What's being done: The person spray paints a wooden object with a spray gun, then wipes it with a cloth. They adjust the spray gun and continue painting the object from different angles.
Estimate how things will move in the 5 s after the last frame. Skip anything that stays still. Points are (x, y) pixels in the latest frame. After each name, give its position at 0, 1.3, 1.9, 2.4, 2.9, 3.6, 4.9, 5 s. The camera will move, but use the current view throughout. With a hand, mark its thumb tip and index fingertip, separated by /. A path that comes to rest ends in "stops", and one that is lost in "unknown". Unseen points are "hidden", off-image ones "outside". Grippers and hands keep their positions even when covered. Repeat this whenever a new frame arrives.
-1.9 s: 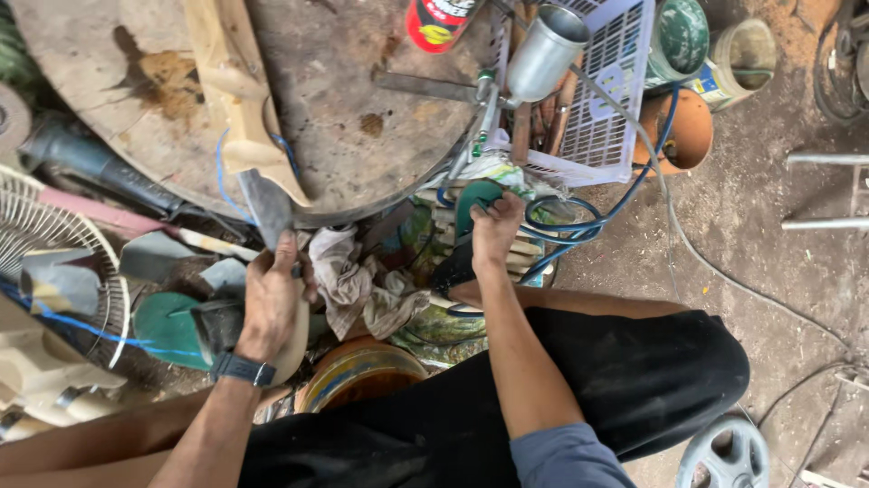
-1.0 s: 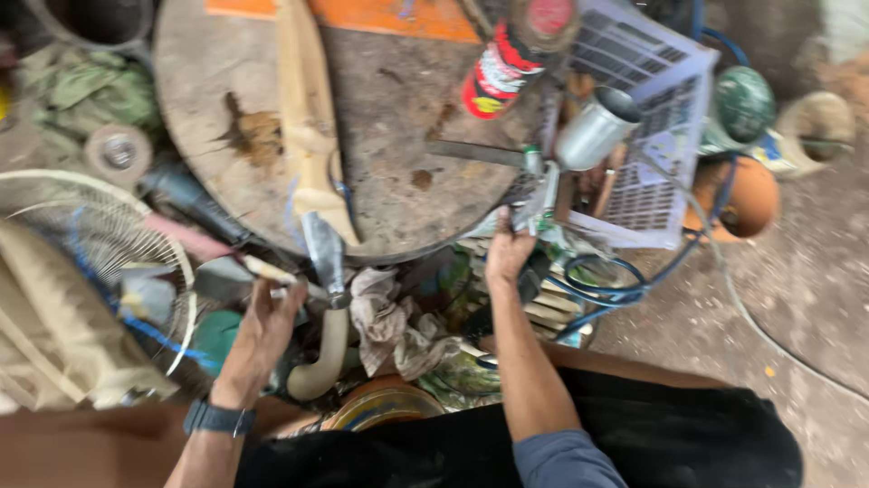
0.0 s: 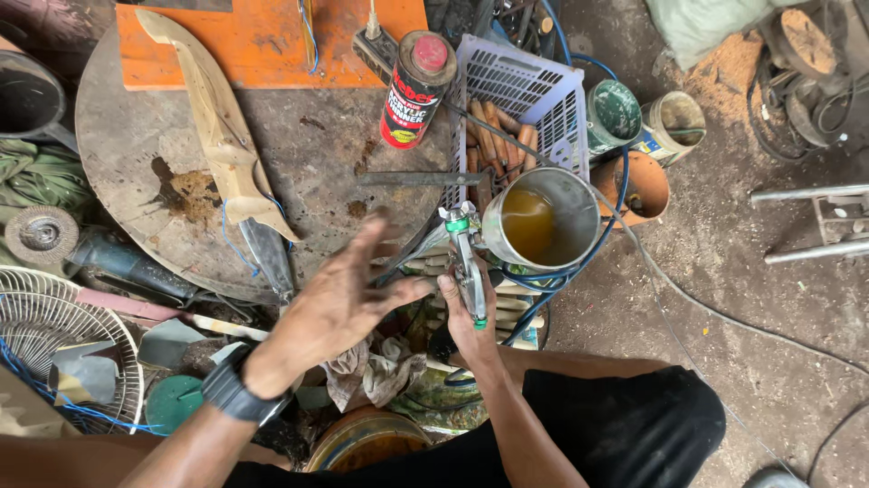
silver spray gun with metal cup: (486, 244) (319, 225) (318, 241) (366, 298) (361, 284) (360, 285) (346, 285) (346, 279)
left hand: (393, 309)/(391, 207) (258, 235)/(253, 204) (263, 245)/(266, 219) (312, 299)/(316, 272) (311, 285)/(314, 259) (309, 287)/(312, 281) (297, 292)/(301, 272) (299, 294)/(287, 255)
right hand: (441, 276)/(455, 246) (297, 299)/(298, 266) (308, 314)/(313, 284) (325, 343)/(334, 309) (332, 343)/(339, 293) (330, 340)/(342, 291) (318, 357)/(317, 315) (332, 344)/(337, 290)

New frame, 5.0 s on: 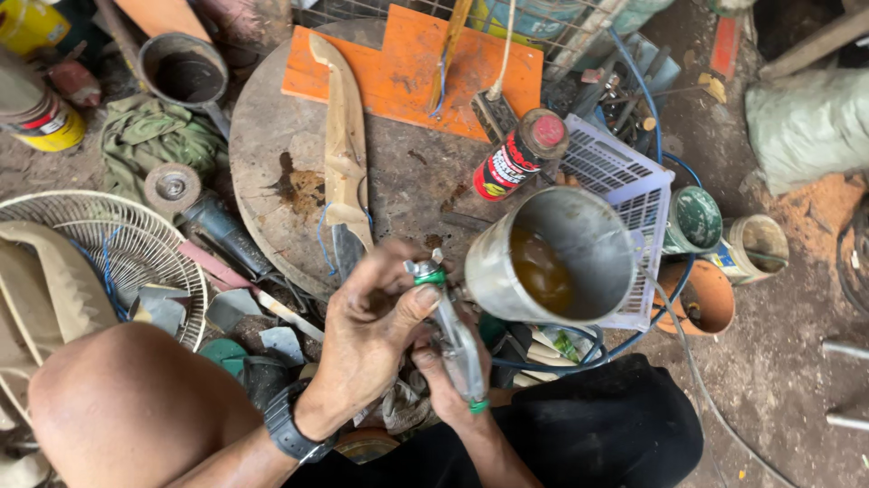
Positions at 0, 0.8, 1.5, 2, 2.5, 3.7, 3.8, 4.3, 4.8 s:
silver spray gun with metal cup: (462, 298) (525, 273) (515, 275) (519, 281) (500, 270) (469, 275) (469, 277) (485, 282) (488, 283)
left hand: (435, 297)/(433, 263) (483, 333)/(474, 284) (481, 329)/(468, 272) (484, 338)/(472, 282) (447, 299)/(439, 257) (424, 278)/(430, 257) (425, 282)/(433, 256) (425, 308)/(443, 260) (445, 283)/(431, 269)
right hand: (422, 350)/(434, 305) (544, 340)/(482, 282) (543, 339)/(489, 280) (546, 344)/(496, 291) (522, 336)/(466, 298) (490, 333)/(442, 305) (491, 337)/(443, 307) (506, 340)/(454, 312) (490, 345)/(455, 301)

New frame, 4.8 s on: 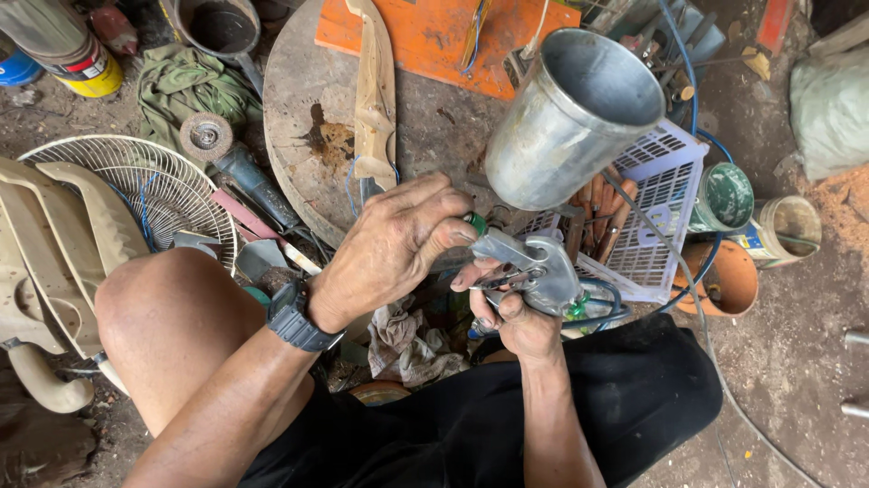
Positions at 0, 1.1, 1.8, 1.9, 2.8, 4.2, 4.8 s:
silver spray gun with metal cup: (523, 241) (520, 243) (516, 225) (505, 227) (505, 244) (500, 239) (510, 236)
left hand: (479, 234)/(464, 221) (478, 247)/(501, 235) (429, 205)/(454, 203) (435, 187)/(453, 196) (455, 197)/(451, 227) (460, 198)/(462, 216) (450, 201)/(474, 180)
right hand: (518, 306)/(484, 260) (503, 309)/(473, 262) (501, 289)/(479, 247) (505, 292)/(474, 249) (496, 310)/(474, 268) (502, 304)/(472, 258) (516, 309)/(482, 258)

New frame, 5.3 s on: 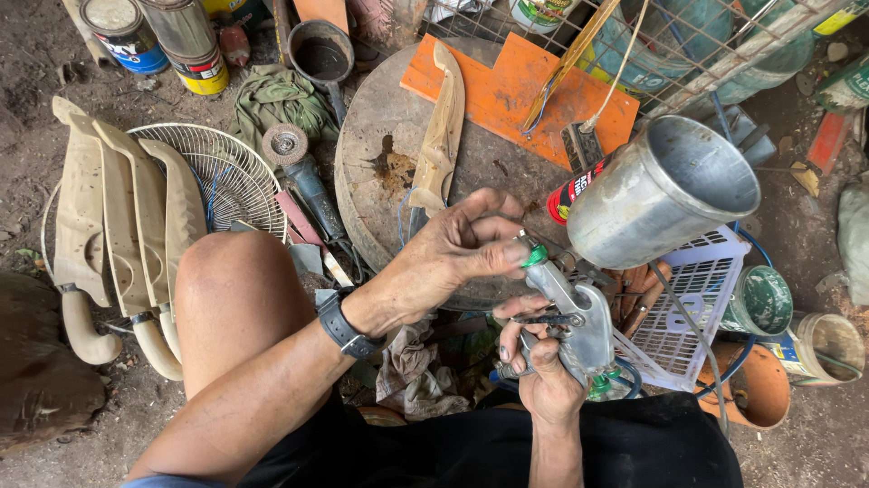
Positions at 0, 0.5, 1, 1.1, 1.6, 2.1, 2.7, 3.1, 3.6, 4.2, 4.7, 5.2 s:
silver spray gun with metal cup: (563, 282) (561, 279) (559, 281) (555, 282) (599, 274) (636, 230) (553, 258) (523, 270) (608, 256) (644, 225) (616, 230) (586, 239)
machete in carved wooden sheath: (433, 165) (433, 165) (433, 165) (433, 165) (433, 165) (434, 171) (403, 135) (410, 115) (404, 125) (386, 173) (388, 181) (375, 184)
left hand: (518, 254)/(525, 219) (519, 272)/(528, 242) (516, 270)/(530, 246) (518, 268)/(532, 242) (460, 236)/(450, 212) (420, 284)/(378, 249) (398, 282)/(392, 283) (406, 242)/(397, 232) (346, 255)/(330, 247) (295, 290)/(287, 276) (301, 287)/(300, 261) (341, 269)/(331, 234)
right hand: (552, 348)/(530, 302) (548, 341)/(518, 298) (535, 343)/(516, 306) (521, 342)/(511, 295) (551, 334)/(554, 280) (591, 286)/(599, 241) (518, 317)/(518, 272) (501, 333)/(498, 286) (574, 322)/(570, 270) (595, 283)/(599, 241) (577, 287)/(582, 246) (547, 292)/(562, 253)

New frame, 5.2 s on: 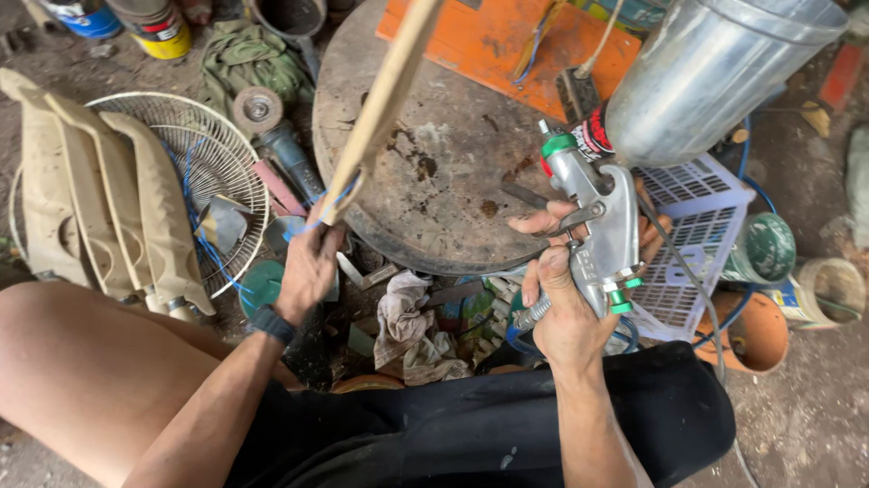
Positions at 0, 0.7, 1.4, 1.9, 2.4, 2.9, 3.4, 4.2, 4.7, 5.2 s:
silver spray gun with metal cup: (595, 182) (647, 158) (627, 164) (575, 198) (606, 167) (650, 158) (584, 183) (563, 178) (609, 158) (585, 158)
machete in carved wooden sheath: (367, 136) (414, 163) (410, 161) (411, 157) (415, 161) (416, 163) (417, 159) (414, 148) stops
left hand: (338, 230)/(326, 193) (346, 248)/(346, 220) (343, 244)/(348, 224) (345, 243)/(346, 224) (344, 245)/(349, 225) (347, 248)/(351, 225) (342, 246)/(351, 220) (357, 244)/(358, 218) stops
right hand: (551, 242)/(569, 199) (597, 216)/(612, 178) (573, 221)/(586, 205) (538, 254)/(540, 232) (558, 233)/(567, 206) (583, 224)/(617, 186) (539, 248)/(549, 218) (516, 237)/(526, 209) (548, 217)/(570, 183) (533, 224)/(548, 194)

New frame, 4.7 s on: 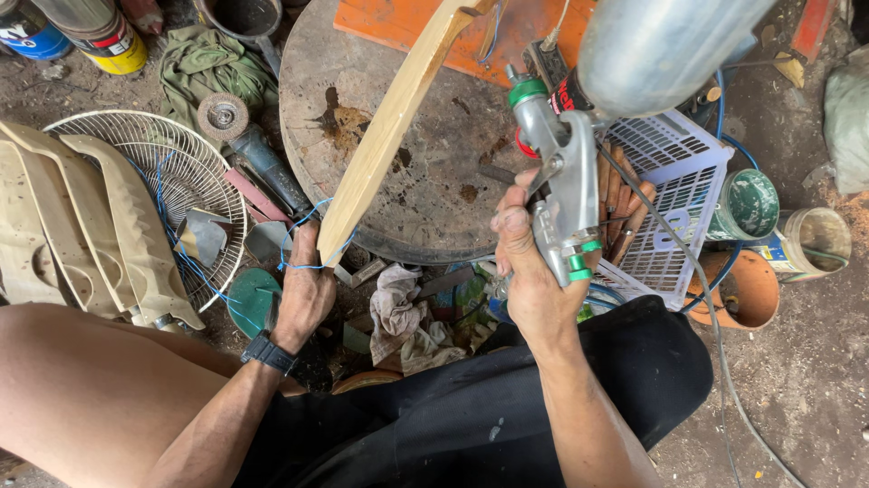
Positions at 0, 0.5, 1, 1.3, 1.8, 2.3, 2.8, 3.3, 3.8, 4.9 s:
silver spray gun with metal cup: (562, 138) (539, 141) (568, 148) (619, 124) (629, 77) (605, 114) (551, 162) (577, 113) (626, 71) (608, 90)
machete in carved wooden sheath: (379, 146) (377, 147) (412, 151) (396, 137) (385, 144) (388, 149) (380, 136) (382, 142) (398, 153) (352, 185)
left hand: (330, 254)/(328, 228) (329, 256)/(331, 230) (360, 260)/(372, 243) (340, 230)/(351, 249) (317, 228)/(328, 240) (312, 234)/(325, 251) (292, 226)/(328, 250) (294, 229)/(329, 247) (303, 238)/(323, 254) (269, 210)/(280, 209)
right hand: (507, 207)/(528, 169) (494, 215)/(508, 181) (527, 218)/(537, 159) (564, 200)/(586, 138) (571, 164)/(582, 114) (555, 189)/(570, 158) (524, 239)/(529, 192) (534, 188)/(535, 167) (572, 158)/(580, 106) (577, 167)/(567, 129)

